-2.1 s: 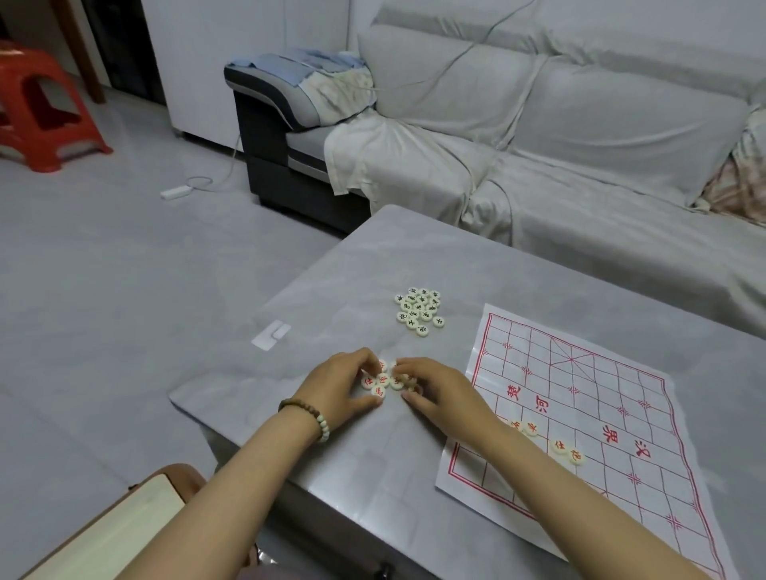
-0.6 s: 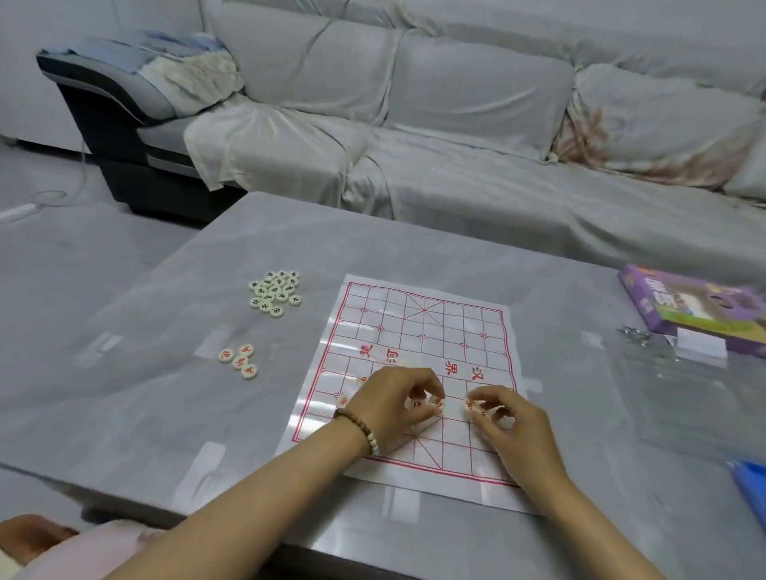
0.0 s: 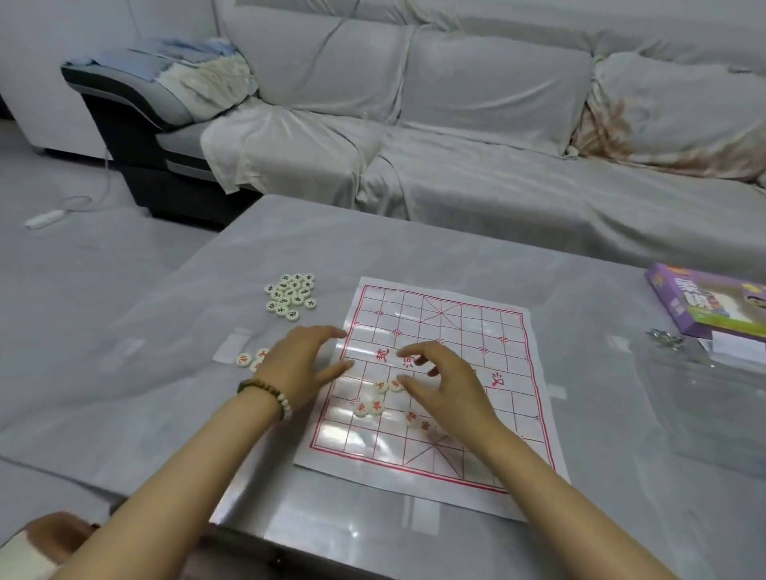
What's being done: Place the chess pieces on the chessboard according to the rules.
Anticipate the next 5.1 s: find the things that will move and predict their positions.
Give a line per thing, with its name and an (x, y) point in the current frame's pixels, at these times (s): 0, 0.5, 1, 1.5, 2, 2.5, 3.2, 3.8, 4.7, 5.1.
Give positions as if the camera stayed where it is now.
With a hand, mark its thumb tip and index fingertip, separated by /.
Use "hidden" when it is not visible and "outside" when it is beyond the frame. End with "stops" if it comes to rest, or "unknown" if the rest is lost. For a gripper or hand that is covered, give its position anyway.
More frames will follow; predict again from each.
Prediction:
red soldier chess piece: hidden (259, 357) (281, 369) (333, 362) (472, 391) hidden hidden (474, 401) stops
red soldier chess piece: hidden hidden (268, 366) (321, 361) (459, 389) hidden hidden (459, 395) stops
red cannon chess piece: hidden hidden (244, 374) (252, 384) (390, 442) stops
red cannon chess piece: hidden hidden (258, 379) (267, 380) (407, 445) stops
pair of black chess pieces: hidden hidden hidden hidden hidden hidden (277, 311) (357, 295) (425, 329) (425, 329)
pair of black chess pieces: hidden hidden hidden hidden hidden hidden (303, 317) (412, 307) (459, 332) (459, 332)
left hand: (353, 359)/(350, 331) (249, 380)/(246, 332) (261, 380)/(257, 342) (274, 381)/(269, 355) (417, 442)/(424, 415) (308, 349)/(285, 311) (287, 321)/(283, 306) (365, 300)/(360, 287) (290, 299)/(262, 276) (306, 301)/(279, 266)
right hand: (397, 375)/(395, 353) (257, 378)/(257, 336) (268, 374)/(257, 350) (318, 368)/(313, 351) (456, 397)/(453, 382) (364, 350)/(364, 322) (295, 321)/(293, 308) (403, 311)/(404, 302) (332, 314)/(332, 289) (305, 279)/(301, 268)

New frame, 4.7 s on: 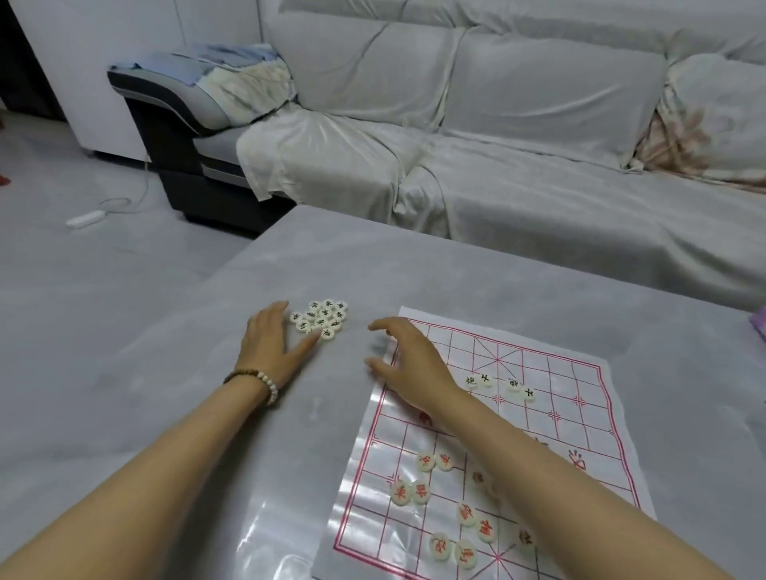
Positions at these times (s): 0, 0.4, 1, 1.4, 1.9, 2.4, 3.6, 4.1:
pair of black chess pieces: hidden (315, 330) (298, 411) (284, 436) (279, 438) (283, 450) (324, 394) (451, 400)
pair of black chess pieces: hidden (328, 326) (315, 406) (321, 430) (305, 429) (311, 455) (393, 400) (506, 400)
left hand: (318, 333)/(287, 302) (336, 337)/(307, 291) (319, 413)/(311, 349) (291, 454)/(261, 389) (296, 450)/(280, 432) (299, 455)/(294, 435) (338, 397)/(334, 382) (466, 403)/(458, 381)
right hand: (366, 357)/(368, 325) (336, 308)/(332, 294) (328, 399)/(308, 365) (326, 435)/(316, 398) (305, 434)/(302, 415) (309, 448)/(305, 435) (385, 398)/(383, 362) (492, 404)/(491, 382)

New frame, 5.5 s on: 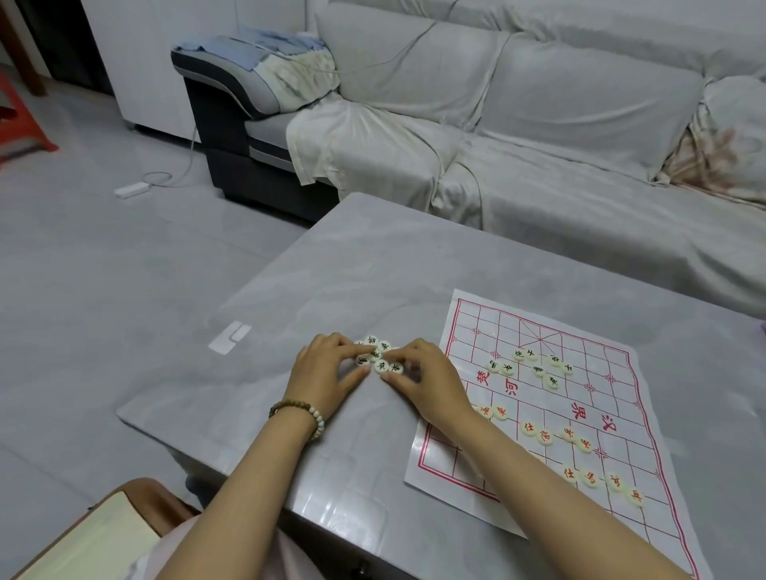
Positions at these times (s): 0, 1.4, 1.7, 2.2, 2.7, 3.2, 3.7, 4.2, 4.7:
pair of black chess pieces: (365, 360) (487, 381) (496, 364) (496, 349) stops
pair of black chess pieces: (389, 367) (553, 375) (549, 378) (547, 367) (549, 348) hidden hidden hidden hidden
pair of black chess pieces: (361, 343) (361, 343) (361, 343) (361, 343) (361, 343) (368, 340) (386, 332) (558, 360) (589, 378)
pair of black chess pieces: (380, 349) (380, 349) (380, 349) (380, 349) (385, 350) (390, 351) (426, 347) (617, 382) (616, 383)
left hand: (370, 361)/(376, 345) (507, 387)/(498, 371) (516, 368)/(507, 354) (512, 352)/(503, 340) (459, 344)/(450, 327) (386, 352)/(381, 317) (396, 337)/(400, 317) (573, 367)/(576, 349) (589, 373)/(582, 351)
right hand: (379, 370)/(381, 355) (545, 374)/(548, 366) (545, 380)/(546, 369) (538, 366)/(541, 356) (539, 366)/(542, 352) (386, 360)/(390, 334) (418, 348)/(416, 335) (610, 381)/(611, 369) (632, 396)/(628, 380)

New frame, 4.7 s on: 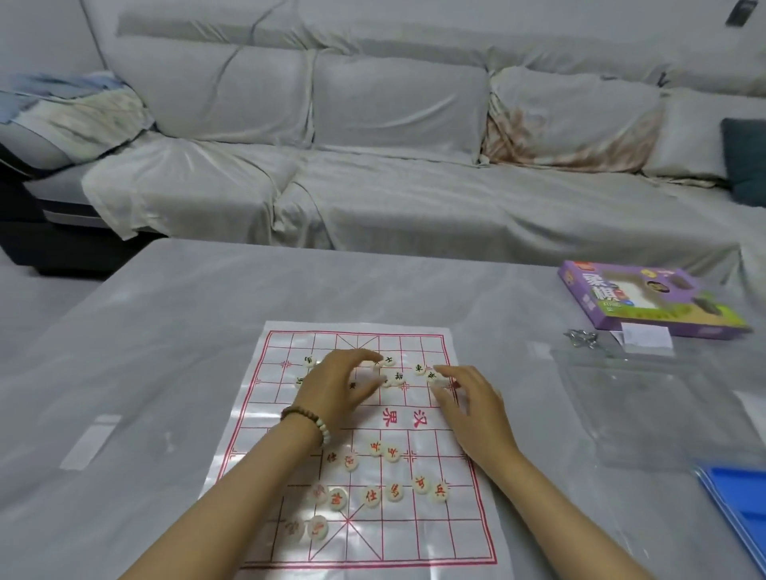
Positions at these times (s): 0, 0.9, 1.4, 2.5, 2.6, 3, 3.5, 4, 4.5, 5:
red soldier chess piece: (393, 453) (393, 453) (422, 461) (475, 475) (474, 474) (475, 474) (477, 474) (480, 473) stops
red soldier chess piece: (376, 447) (376, 447) hidden (421, 480) stops
red soldier chess piece: (440, 491) (440, 491) (440, 491) (440, 491) (440, 491) (440, 491) (440, 491) (443, 508) (398, 454) (358, 461)
pair of black chess pieces: (391, 379) (396, 406) hidden hidden hidden hidden hidden hidden hidden hidden
pair of black chess pieces: (426, 372) (436, 387) stops
left hand: (385, 375)/(382, 352) (313, 575)/(284, 450) (404, 491)/(381, 442) (433, 478)/(424, 457) (429, 477)/(420, 456) (428, 478)/(417, 457) (422, 469)/(413, 451) (322, 530)/(305, 443) (353, 555)/(359, 452) (277, 536)/(297, 438)
right hand: (432, 383)/(431, 367) (423, 519)/(442, 454) (412, 466)/(415, 452) (469, 480)/(471, 462) (469, 479)/(471, 462) (470, 479)/(471, 461) (470, 479)/(470, 456) (435, 520)/(436, 489) (388, 466)/(387, 443) (337, 479)/(346, 451)

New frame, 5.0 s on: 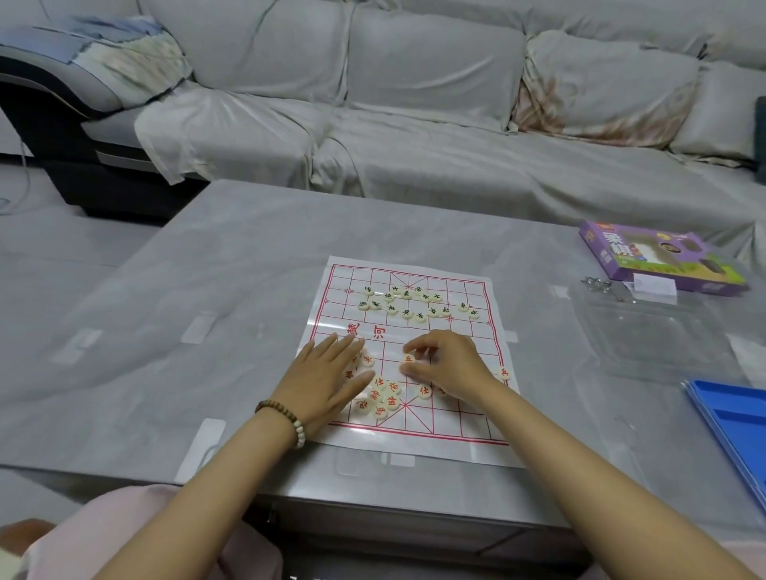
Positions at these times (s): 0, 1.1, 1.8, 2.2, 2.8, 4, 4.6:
red soldier chess piece: hidden (466, 389) (479, 372) (392, 349) (373, 352) hidden (369, 351)
red soldier chess piece: hidden hidden hidden hidden hidden (369, 367) (368, 323)
left hand: (370, 377)/(364, 333) (373, 400)/(369, 354) (387, 400)/(363, 342) (397, 394)/(356, 333) (360, 363)/(334, 333) (324, 369)/(309, 334) (323, 365)/(313, 334)
right hand: (396, 364)/(401, 347) (458, 391)/(462, 377) (476, 375)/(475, 363) (389, 347)/(385, 334) (364, 345)/(371, 337) (366, 367)/(358, 351) (362, 328)/(365, 324)

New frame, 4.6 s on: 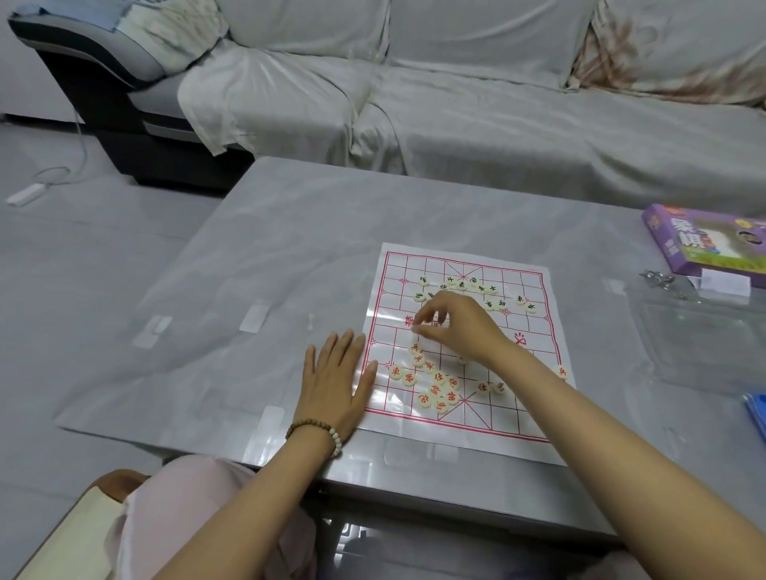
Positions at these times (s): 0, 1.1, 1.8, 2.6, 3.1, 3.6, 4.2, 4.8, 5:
red soldier chess piece: (415, 323) (374, 341) stops
red chariot chess piece: (396, 373) (396, 373) (396, 373) (396, 374) (362, 401) (358, 409) hidden hidden hidden
left hand: (374, 367)/(361, 329) (363, 356)/(361, 323) (374, 365)/(373, 331) (356, 354)/(355, 331) (335, 381)/(344, 355) (335, 378)/(344, 355) (408, 391)/(396, 359) (434, 399)/(419, 385) (427, 403)/(418, 385)
right hand: (410, 327)/(411, 322) (409, 321)/(410, 315) (413, 347)/(416, 336) (394, 368)/(399, 350) (356, 396)/(360, 382) (353, 404)/(357, 394) (481, 400)/(478, 392) (457, 411)/(454, 402) (440, 412)/(440, 397)

